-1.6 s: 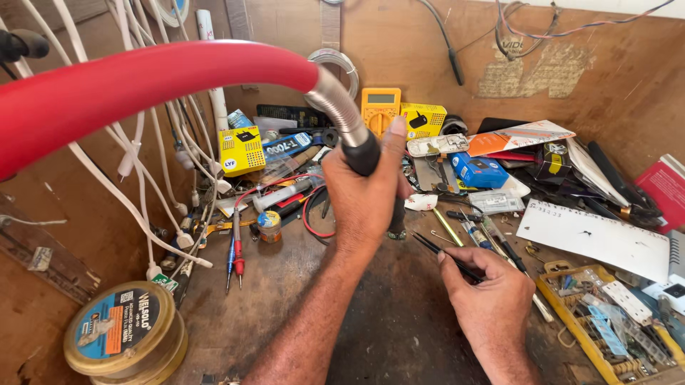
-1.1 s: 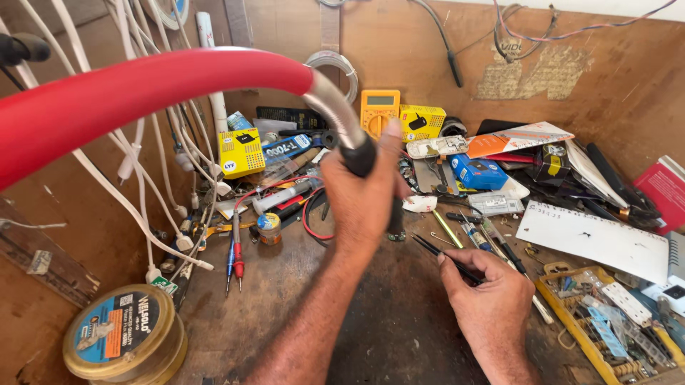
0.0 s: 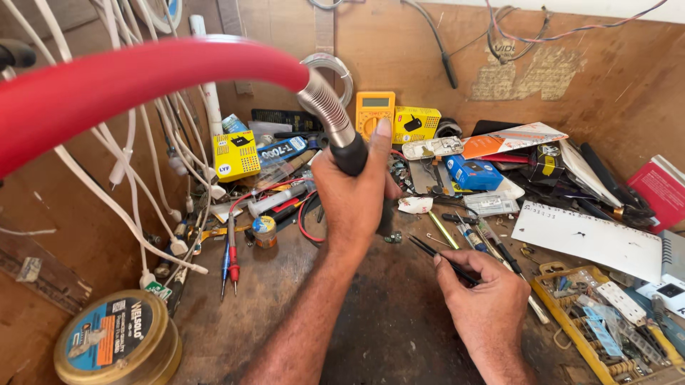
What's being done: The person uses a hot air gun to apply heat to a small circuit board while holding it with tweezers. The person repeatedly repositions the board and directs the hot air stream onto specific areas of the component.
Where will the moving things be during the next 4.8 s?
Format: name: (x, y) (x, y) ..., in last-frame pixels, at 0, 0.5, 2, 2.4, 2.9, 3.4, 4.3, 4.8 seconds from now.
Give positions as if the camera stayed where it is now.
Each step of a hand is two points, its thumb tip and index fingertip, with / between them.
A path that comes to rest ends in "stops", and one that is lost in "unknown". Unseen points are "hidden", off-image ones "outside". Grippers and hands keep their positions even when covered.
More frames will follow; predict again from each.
hot air gun with red hose: (349, 154) (355, 152) (345, 154) (342, 156) (346, 156) (363, 160) (357, 156) (352, 159)
left hand: (385, 128)/(387, 169) (389, 125)/(391, 158) (377, 122)/(381, 163) (374, 126)/(374, 161) (376, 125)/(383, 162) (401, 131)/(399, 172) (390, 126)/(394, 163) (388, 128)/(386, 167)

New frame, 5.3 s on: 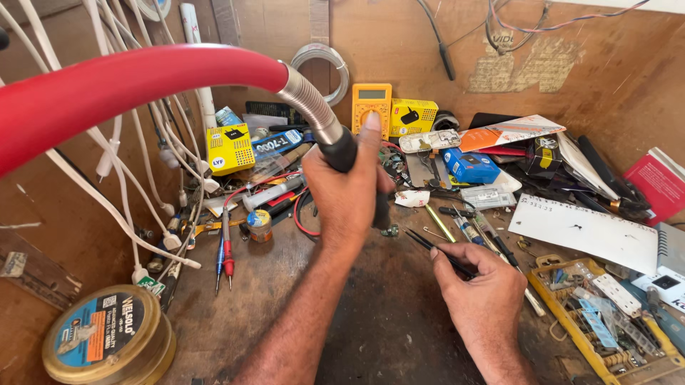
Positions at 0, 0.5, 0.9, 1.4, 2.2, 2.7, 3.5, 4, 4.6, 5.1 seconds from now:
hot air gun with red hose: (339, 151) (346, 153) (342, 155) (347, 155) (351, 157) (356, 162) (346, 160) (344, 156) (341, 156) (354, 161)
left hand: (373, 121)/(375, 161) (382, 125)/(385, 162) (378, 126)/(378, 163) (383, 127)/(384, 161) (386, 126)/(386, 166) (395, 133)/(390, 175) (381, 131)/(383, 167) (377, 125)/(380, 165) (374, 126)/(378, 164) (391, 132)/(394, 173)

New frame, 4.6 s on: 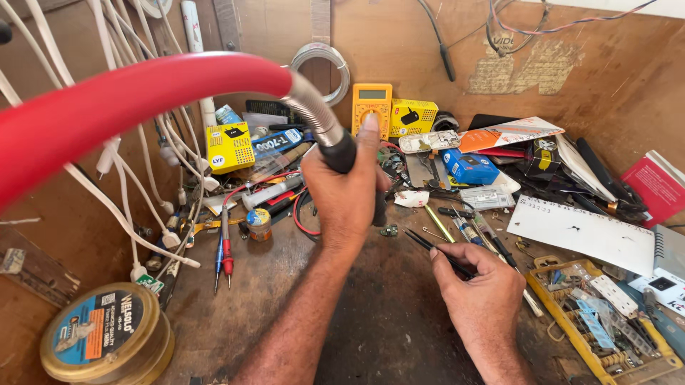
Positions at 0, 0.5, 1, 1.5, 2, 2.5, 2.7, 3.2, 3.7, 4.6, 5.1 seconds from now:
hot air gun with red hose: (338, 152) (352, 157) (342, 156) (344, 158) (353, 160) (351, 157) (337, 152) (350, 156) (360, 161) (353, 156) (337, 151)
left hand: (372, 122)/(376, 160) (389, 128)/(392, 169) (377, 128)/(377, 164) (377, 128)/(383, 166) (388, 128)/(386, 169) (387, 127)/(386, 170) (370, 122)/(376, 158) (387, 125)/(387, 167) (398, 131)/(393, 168) (392, 126)/(396, 168) (370, 120)/(373, 159)

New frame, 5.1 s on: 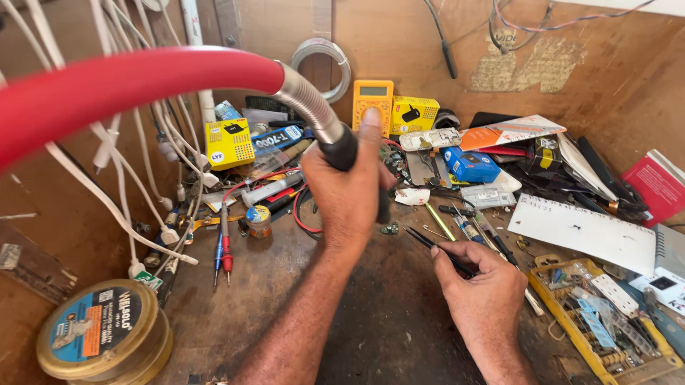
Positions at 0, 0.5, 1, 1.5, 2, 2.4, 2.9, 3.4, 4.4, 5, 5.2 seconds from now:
hot air gun with red hose: (339, 149) (356, 152) (354, 157) (346, 153) (360, 156) (346, 153) (357, 156) (343, 153) (361, 155) (360, 157) (345, 154)
left hand: (373, 117)/(376, 157) (391, 122)/(391, 162) (389, 123)/(392, 167) (379, 122)/(382, 161) (399, 128)/(397, 163) (379, 122)/(384, 157) (394, 124)/(393, 165) (378, 122)/(380, 164) (401, 126)/(397, 164) (398, 129)/(396, 166) (381, 124)/(384, 162)

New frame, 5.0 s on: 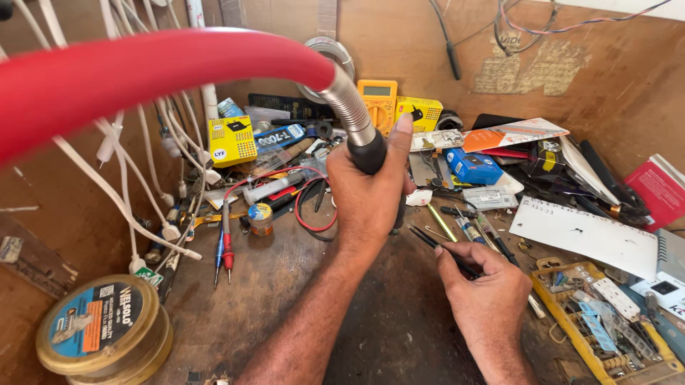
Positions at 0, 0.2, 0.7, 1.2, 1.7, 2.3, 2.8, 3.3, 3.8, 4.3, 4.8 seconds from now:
hot air gun with red hose: (367, 152) (352, 149) (349, 147) (362, 149) (370, 152) (366, 151) (357, 150) (370, 153) (346, 147) (353, 148) (369, 150)
left hand: (407, 124)/(404, 162) (390, 119)/(391, 158) (384, 113)/(385, 156) (397, 118)/(395, 156) (409, 124)/(404, 164) (407, 121)/(407, 159) (392, 119)/(394, 158) (409, 126)/(406, 165) (382, 116)/(384, 159) (389, 116)/(393, 153) (410, 120)/(405, 159)

